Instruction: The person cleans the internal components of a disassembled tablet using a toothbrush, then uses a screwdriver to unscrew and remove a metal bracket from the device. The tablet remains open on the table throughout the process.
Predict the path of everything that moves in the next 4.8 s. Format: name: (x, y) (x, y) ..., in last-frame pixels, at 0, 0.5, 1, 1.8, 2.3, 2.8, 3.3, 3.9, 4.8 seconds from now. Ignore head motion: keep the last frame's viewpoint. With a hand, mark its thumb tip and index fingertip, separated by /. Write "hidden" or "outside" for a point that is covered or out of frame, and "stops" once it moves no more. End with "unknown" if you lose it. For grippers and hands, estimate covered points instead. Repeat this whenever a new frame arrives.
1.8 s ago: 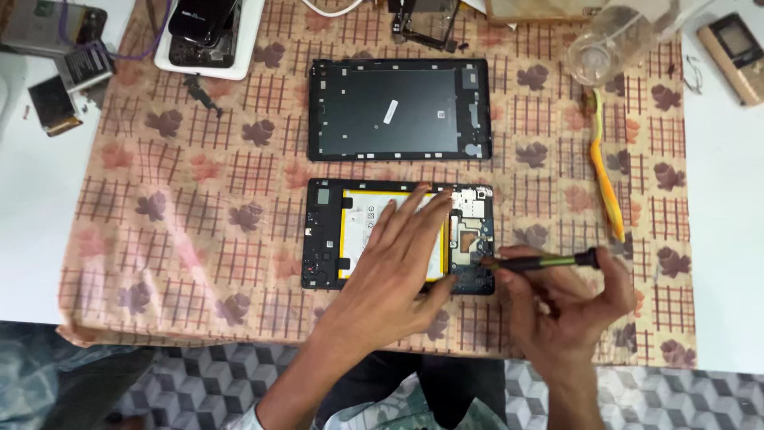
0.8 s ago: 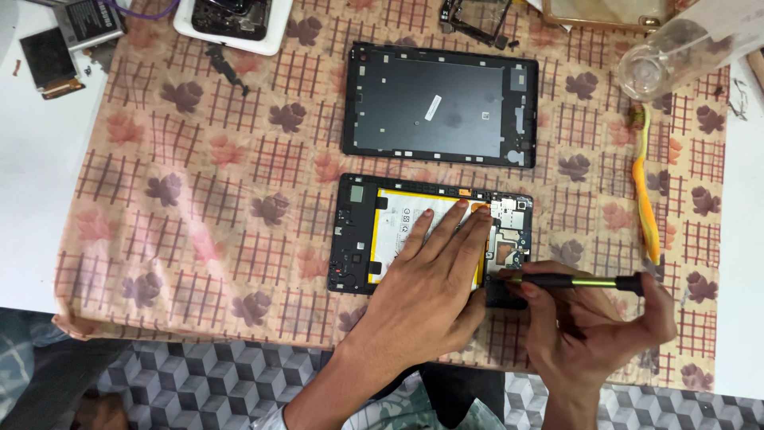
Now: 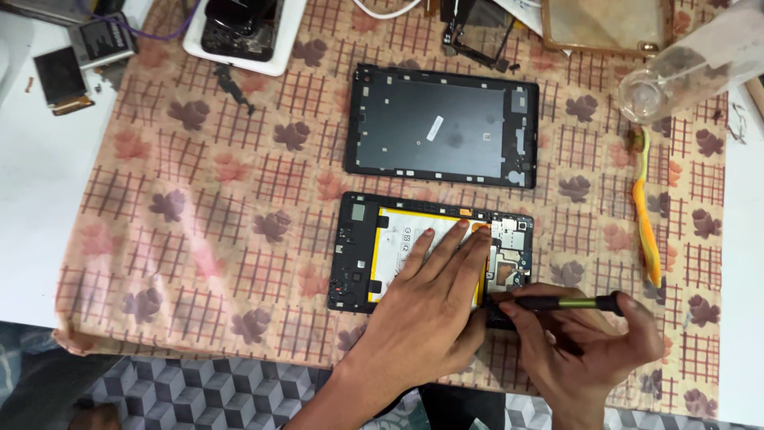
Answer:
black and green precision screwdriver: (557, 303) (555, 301) (536, 297) (545, 283) (536, 290) (554, 286) (555, 287) (550, 291) (562, 284)
left hand: (476, 317)/(479, 243) (475, 316)/(478, 243) (474, 317)/(477, 243) (476, 318)/(480, 244) (481, 319)/(480, 239) (483, 315)/(484, 241) (486, 318)/(484, 243) (486, 319)/(486, 244) (489, 310)/(478, 289)
right hand: (520, 301)/(611, 293) (520, 301)/(606, 296) (509, 303)/(577, 287) (503, 298)/(587, 264) (502, 297)/(587, 263) (519, 298)/(586, 278) (516, 297)/(591, 268) (519, 305)/(604, 278) (530, 302)/(600, 275)

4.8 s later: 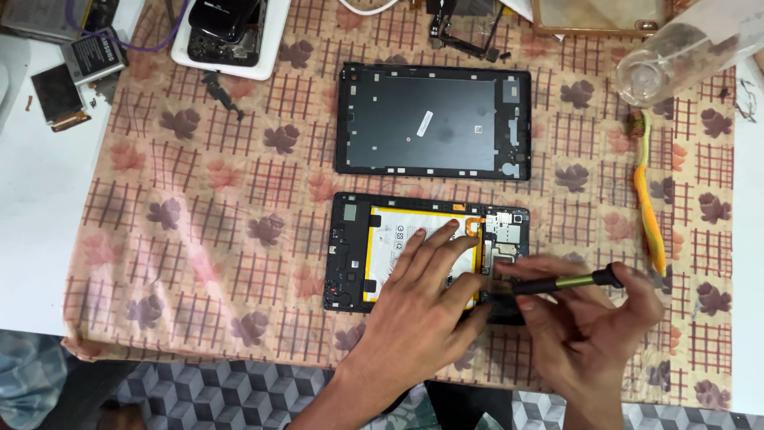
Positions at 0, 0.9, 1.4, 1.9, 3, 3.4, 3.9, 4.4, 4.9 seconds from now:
black and green precision screwdriver: (555, 283) (567, 281) (594, 283) (599, 283) (582, 273) (580, 273) (566, 261) (523, 264) (548, 251)
left hand: (484, 313)/(473, 291) (484, 313)/(476, 295) (414, 178)/(418, 151) (354, 129)/(358, 110) (413, 410)/(412, 404) (426, 399)/(420, 393) (497, 363)/(490, 355) (497, 312)/(492, 286) (494, 312)/(469, 284)
right hand: (526, 303)/(590, 272) (529, 300)/(625, 255) (547, 282)/(657, 271) (574, 278)/(673, 280) (560, 275)/(646, 266) (555, 274)/(646, 266) (534, 273)/(605, 235) (505, 305)/(532, 233) (532, 276)/(565, 221)

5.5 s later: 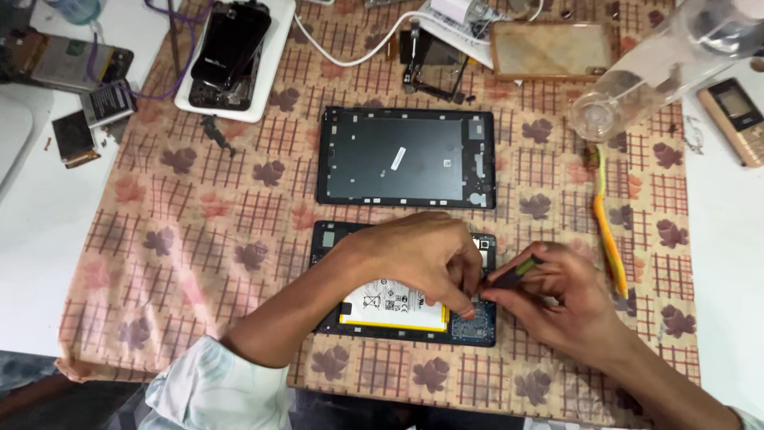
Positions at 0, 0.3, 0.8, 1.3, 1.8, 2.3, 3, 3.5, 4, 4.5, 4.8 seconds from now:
black and green precision screwdriver: (514, 274) (515, 278) (518, 275) (517, 267) (520, 271) (526, 259) (559, 234) (524, 252) (511, 271) (513, 270) (508, 273)
left hand: (461, 316)/(458, 300) (461, 312)/(457, 292) (463, 294)/(465, 288) (461, 293)/(465, 289) (461, 296)/(479, 288) (464, 307)/(478, 291) (446, 247)/(449, 242) (441, 267)/(436, 265) (440, 283)/(437, 278) stops
right hand: (497, 301)/(527, 242) (496, 310)/(534, 250) (498, 310)/(534, 252) (512, 293)/(533, 230) (504, 298)/(546, 237) (515, 286)/(550, 214) (536, 258)/(595, 191) (517, 269)/(564, 216) (503, 287)/(548, 243) (504, 283)/(545, 238) (498, 290)/(537, 254)

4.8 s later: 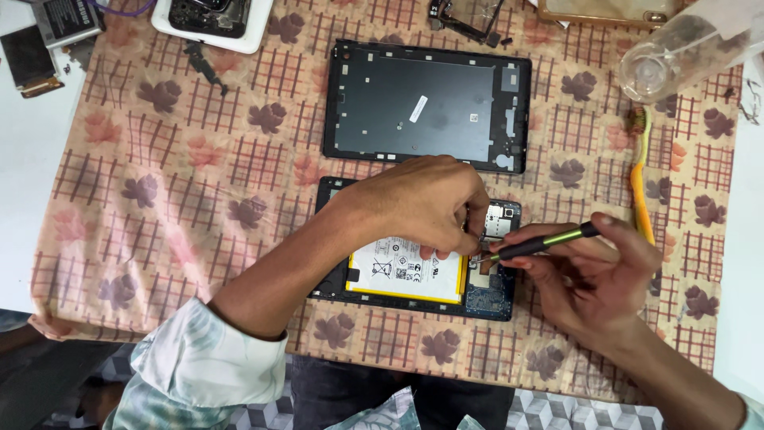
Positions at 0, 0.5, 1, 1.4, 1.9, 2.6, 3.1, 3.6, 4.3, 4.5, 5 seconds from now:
black and green precision screwdriver: (541, 242) (504, 251) (482, 238) (509, 233) (517, 233) (513, 241) (512, 237) (508, 242) (508, 235) (509, 231) (502, 245)
left hand: (459, 248)/(454, 244) (463, 250)/(457, 241) (451, 230)/(458, 230) (455, 240)/(456, 235) (462, 246)/(460, 240) (466, 249)/(460, 239) (468, 249)/(460, 240) (465, 245)/(459, 238) (471, 255)/(460, 244) stops
right hand: (524, 259)/(583, 225) (477, 271)/(494, 238) (479, 296)/(470, 224) (482, 262)/(527, 196) (491, 269)/(555, 210) (492, 281)/(547, 223) (490, 277)/(535, 224) (491, 279)/(532, 224) (499, 271)/(526, 207) (492, 266)/(528, 195) (497, 280)/(512, 226)

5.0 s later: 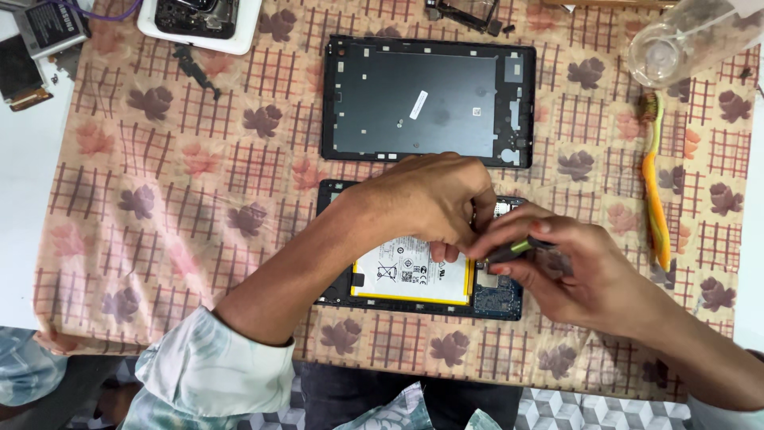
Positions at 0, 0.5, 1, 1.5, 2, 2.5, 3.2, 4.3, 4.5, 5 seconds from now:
black and green precision screwdriver: (510, 250) (517, 242) (521, 231) (515, 239) (521, 228) (518, 235) (518, 228) (551, 197) (583, 171) (590, 155)
left hand: (478, 261)/(468, 247) (475, 262)/(473, 243) (478, 259)/(474, 242) (473, 251)/(473, 242) (478, 257)/(474, 243) (474, 259)/(467, 243) (477, 257)/(468, 243) (478, 265)/(484, 257) (455, 184)/(464, 179) (420, 113)/(421, 113)
right hand: (506, 284)/(519, 233) (494, 283)/(538, 201) (509, 261)/(535, 190) (507, 279)/(522, 212) (509, 248)/(548, 180) (503, 261)/(522, 193) (508, 261)/(535, 185) (532, 228)/(595, 132) (554, 203)/(649, 106) (563, 180)/(655, 101)

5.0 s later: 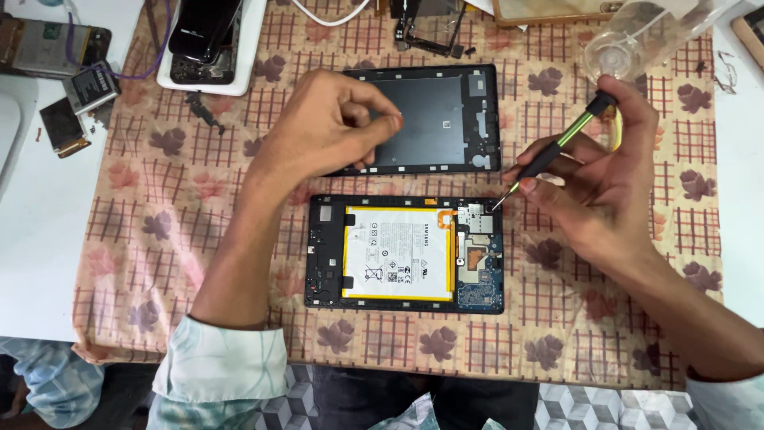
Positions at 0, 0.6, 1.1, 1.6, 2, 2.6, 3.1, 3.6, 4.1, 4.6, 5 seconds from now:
black and green precision screwdriver: (553, 150) (525, 189) (521, 198) (525, 197) (523, 202) (518, 215) (512, 212) (514, 210) (515, 211) (521, 202) (503, 195)
left hand: (393, 129)/(395, 128) (447, 233)/(433, 225) (445, 231)/(433, 224) (447, 231)/(435, 223) (447, 232)/(435, 222) (447, 233)/(432, 223) (464, 248)/(448, 237) (468, 258)/(449, 236) (467, 256)/(446, 236) (460, 202)/(444, 190) outside
right hand: (533, 177)/(601, 96) (515, 215)/(539, 139) (513, 227)/(531, 154) (517, 225)/(534, 157) (517, 228)/(535, 160) (511, 241)/(524, 188) (510, 242)/(511, 182) (502, 238)/(516, 165) (508, 240)/(511, 171) (509, 240)/(520, 159) (497, 226)/(500, 156)

